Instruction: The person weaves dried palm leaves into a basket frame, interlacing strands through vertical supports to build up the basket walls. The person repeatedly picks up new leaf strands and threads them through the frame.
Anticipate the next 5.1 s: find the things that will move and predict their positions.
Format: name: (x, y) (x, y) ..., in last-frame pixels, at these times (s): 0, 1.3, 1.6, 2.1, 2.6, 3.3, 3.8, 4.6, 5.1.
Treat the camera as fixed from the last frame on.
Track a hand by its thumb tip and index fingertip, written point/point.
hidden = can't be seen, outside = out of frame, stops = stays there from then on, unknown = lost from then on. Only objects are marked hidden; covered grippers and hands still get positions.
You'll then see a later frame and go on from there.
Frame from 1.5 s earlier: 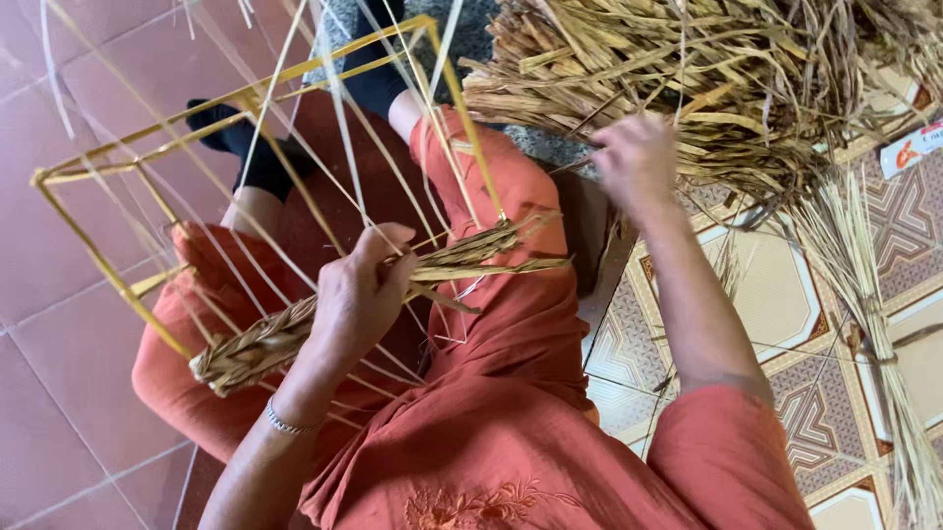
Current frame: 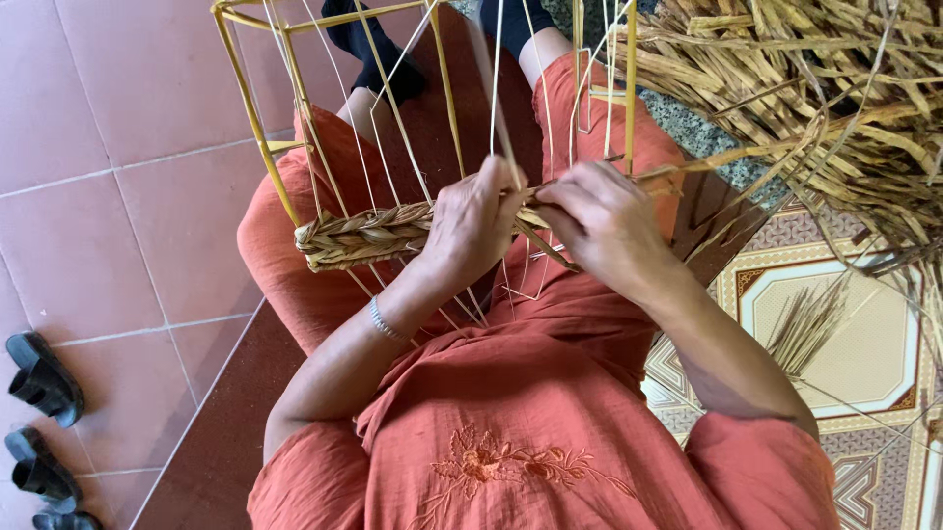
yellow wire basket frame with woven edge: (435, 132) (437, 118) (435, 112) (435, 117) (436, 123) (437, 123) (444, 122) stops
long dried leaf strand: (722, 158) (732, 112) (659, 207) (788, 139) (766, 151) (784, 166) stops
left hand: (517, 190)/(512, 178) (539, 198)/(552, 184) (584, 191)/(562, 173) (535, 200)/(536, 200) (536, 199)/(538, 195) (534, 172)/(531, 154) (526, 178)/(525, 161) (522, 222)/(527, 219) (538, 174)/(528, 123)
right hand: (542, 211)/(550, 197) (586, 167)/(597, 170) (613, 178)/(633, 165) (565, 180)/(593, 168) (563, 180)/(585, 177) (747, 284)/(758, 289) (743, 243)/(734, 228) (570, 210)/(582, 205) (588, 206)/(605, 207)

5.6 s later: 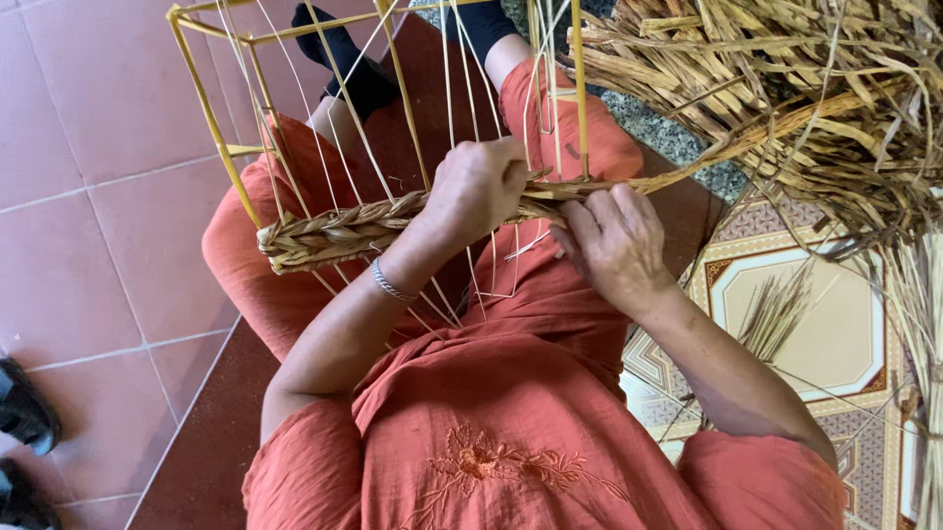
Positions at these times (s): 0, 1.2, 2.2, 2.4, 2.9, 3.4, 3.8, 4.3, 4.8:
yellow wire basket frame with woven edge: (398, 125) (399, 118) (391, 125) (389, 129) (389, 131) (374, 134) (380, 135) (383, 127) (379, 125)
long dried leaf strand: (722, 150) hidden (690, 175) (721, 210) (725, 232) (780, 245) (782, 215) (789, 174) (839, 220)
left hand: (518, 164)/(514, 170) (550, 213)/(530, 195) (524, 195)/(519, 171) (522, 196)/(520, 186) (523, 169)/(514, 128) (527, 172)/(521, 132) (540, 170)/(536, 167) (553, 211)/(572, 169) (561, 171)/(559, 163)
right hand: (560, 226)/(570, 210) (589, 179)/(618, 192) (682, 225)/(714, 117) (568, 198)/(573, 145) (578, 219)/(583, 205) (889, 269)/outside (583, 247)/(616, 206) (616, 185)/(603, 166) (620, 161)/(605, 154)

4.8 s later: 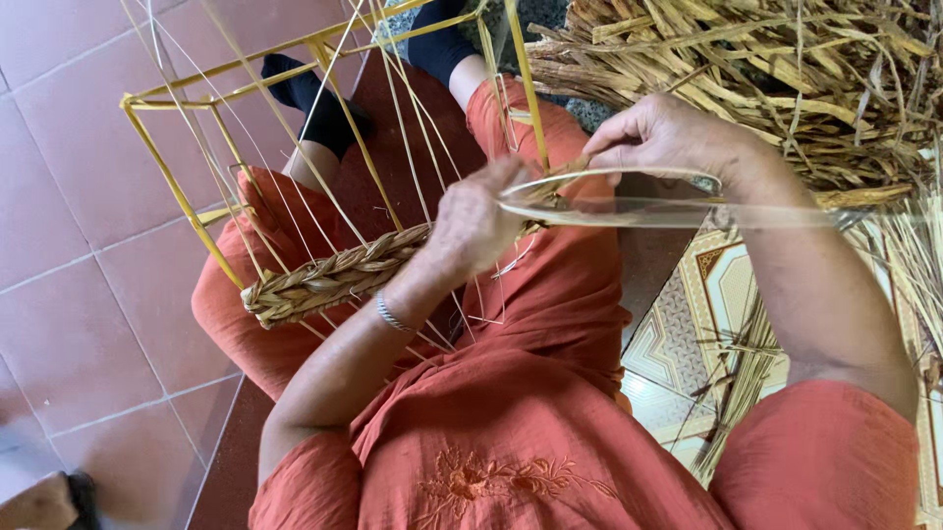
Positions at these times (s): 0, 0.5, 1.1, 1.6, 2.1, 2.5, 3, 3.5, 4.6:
yellow wire basket frame with woven edge: (354, 162) (353, 167) (345, 171) (345, 168) (360, 149) (322, 102) (321, 101) (356, 155) (356, 155)
long dried leaf strand: (818, 199) (753, 199) (780, 243) (721, 202) (642, 28) (648, 31) (654, 35) (661, 39) (475, 139)
left hand: (533, 185)/(532, 176) (516, 190)/(510, 182) (525, 191)/(542, 177) (531, 218)/(544, 194) (544, 158)/(541, 136) (604, 113)/(556, 115) (599, 140)/(585, 142) (575, 101)/(579, 34) (448, 137)/(449, 123)
right hand: (591, 167)/(576, 161) (535, 183)/(561, 180) (654, 265)/(671, 245) (855, 233)/(862, 216) (558, 126)/(557, 124) (551, 76)/(550, 66) (574, 103)/(573, 74) (591, 139)/(577, 130) (644, 119)/(625, 143)

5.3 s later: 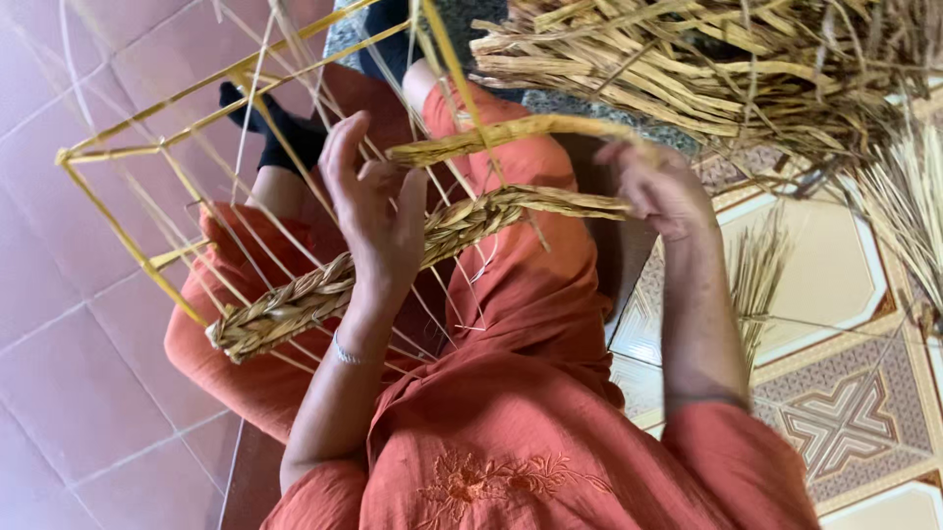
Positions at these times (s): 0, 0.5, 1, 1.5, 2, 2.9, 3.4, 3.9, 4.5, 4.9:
yellow wire basket frame with woven edge: (295, 191) (288, 182) (342, 192) (345, 190) (341, 199) (304, 198) stops
long dried leaf strand: (545, 125) (664, 116) (664, 191) (697, 125) (697, 125) (697, 125) (697, 125) (697, 125) (697, 125) (686, 126)
small bundle of thin sticks: (754, 287) (754, 287) (754, 287) (827, 399) (788, 362) (709, 308) (747, 310) (743, 300) stops
single thin pale stick: hidden hidden hidden hidden hidden (697, 247) (622, 151) (645, 164) (602, 252) (576, 306)
left hand: (411, 177)/(368, 130) (468, 208)/(481, 181) (463, 205)/(457, 202) (460, 224)/(453, 210) (527, 269)/(527, 256) (693, 204)/(680, 199) (550, 55)/(553, 55) (578, 127)/(569, 90) (600, 134)/(612, 127) (684, 140)/(717, 111)
right hand: (642, 136)/(612, 141) (714, 43)/outside (757, 329)/(776, 336) (736, 388)/(748, 399) (702, 373)/(730, 377) (686, 357)/(698, 359) (756, 337)/(788, 324) (635, 254)/(632, 241) (725, 298)/(730, 287) (549, 234)/(543, 214)

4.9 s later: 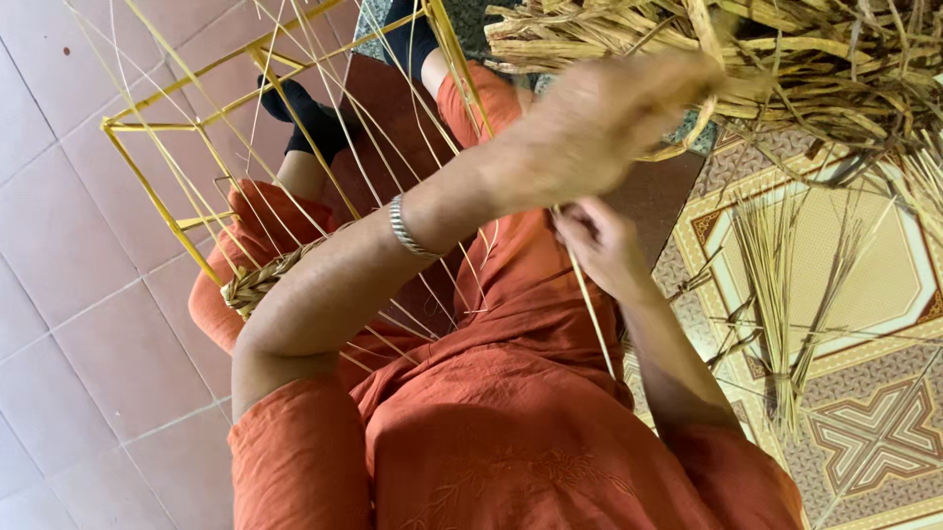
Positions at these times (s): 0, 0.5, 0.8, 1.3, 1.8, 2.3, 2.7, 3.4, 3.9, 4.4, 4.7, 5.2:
yellow wire basket frame with woven edge: (309, 162) (309, 152) (308, 150) (312, 155) (331, 151) (276, 114) (278, 109) (322, 150) (318, 142) (307, 144) (296, 141) (297, 135)
long dried leaf strand: (707, 103) (714, 94) (717, 87) (488, 52) (424, 158) (561, 131) (623, 137) (636, 255) (637, 257) (645, 240) (641, 221) (615, 157)
single thin pale stick: (586, 294) (567, 270) (551, 267) (563, 229) (550, 182) hidden hidden (575, 236) (575, 226) (567, 223) (563, 220) (557, 208)
left hand: (691, 108)/(726, 75) (547, 143)/(543, 127) (567, 120)/(570, 113) (453, 171)/(433, 169) (423, 228)/(431, 212) (594, 200)/(606, 188) (493, 104)/(493, 90) (482, 169)/(479, 139) (508, 125)/(499, 134) (476, 238)/(486, 238) (400, 282)/(420, 285) (319, 346)/(328, 317)
right hand: (561, 219)/(556, 199) (523, 183)/(517, 176) (522, 194)/(519, 177) (537, 146)/(526, 148) (509, 124)/(520, 107) (517, 82)/(512, 94) (503, 86)/(494, 68) (517, 138)/(512, 117) (515, 142)/(511, 123) (532, 151)/(526, 122) (516, 165)/(497, 142) (499, 135)/(492, 124)

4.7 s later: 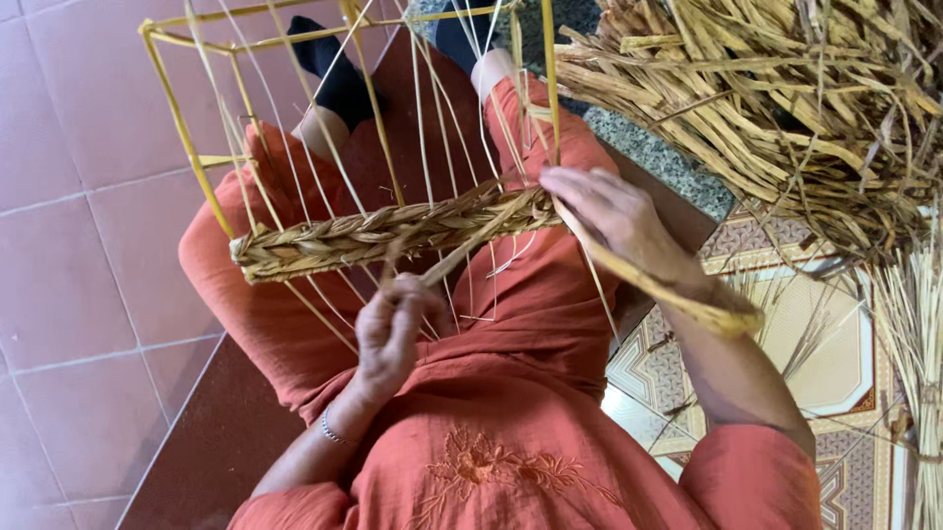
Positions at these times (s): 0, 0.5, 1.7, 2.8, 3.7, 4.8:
long dried leaf strand: (648, 284) (638, 221) (318, 99) (315, 235) (308, 229) (268, 263)
single thin pale stick: (592, 272) (591, 261) (588, 253) hidden (601, 273) hidden
left hand: (415, 294)/(434, 301) (306, 340)/(323, 310) (513, 211)/(515, 195) (535, 240)/(492, 189) (492, 173)/(480, 164) (429, 206)/(427, 208)
right hand: (558, 207)/(549, 180) (553, 174)/(550, 162) (539, 159)/(531, 150) (538, 159)/(528, 152) (533, 187)/(528, 173) (506, 183)/(516, 185)

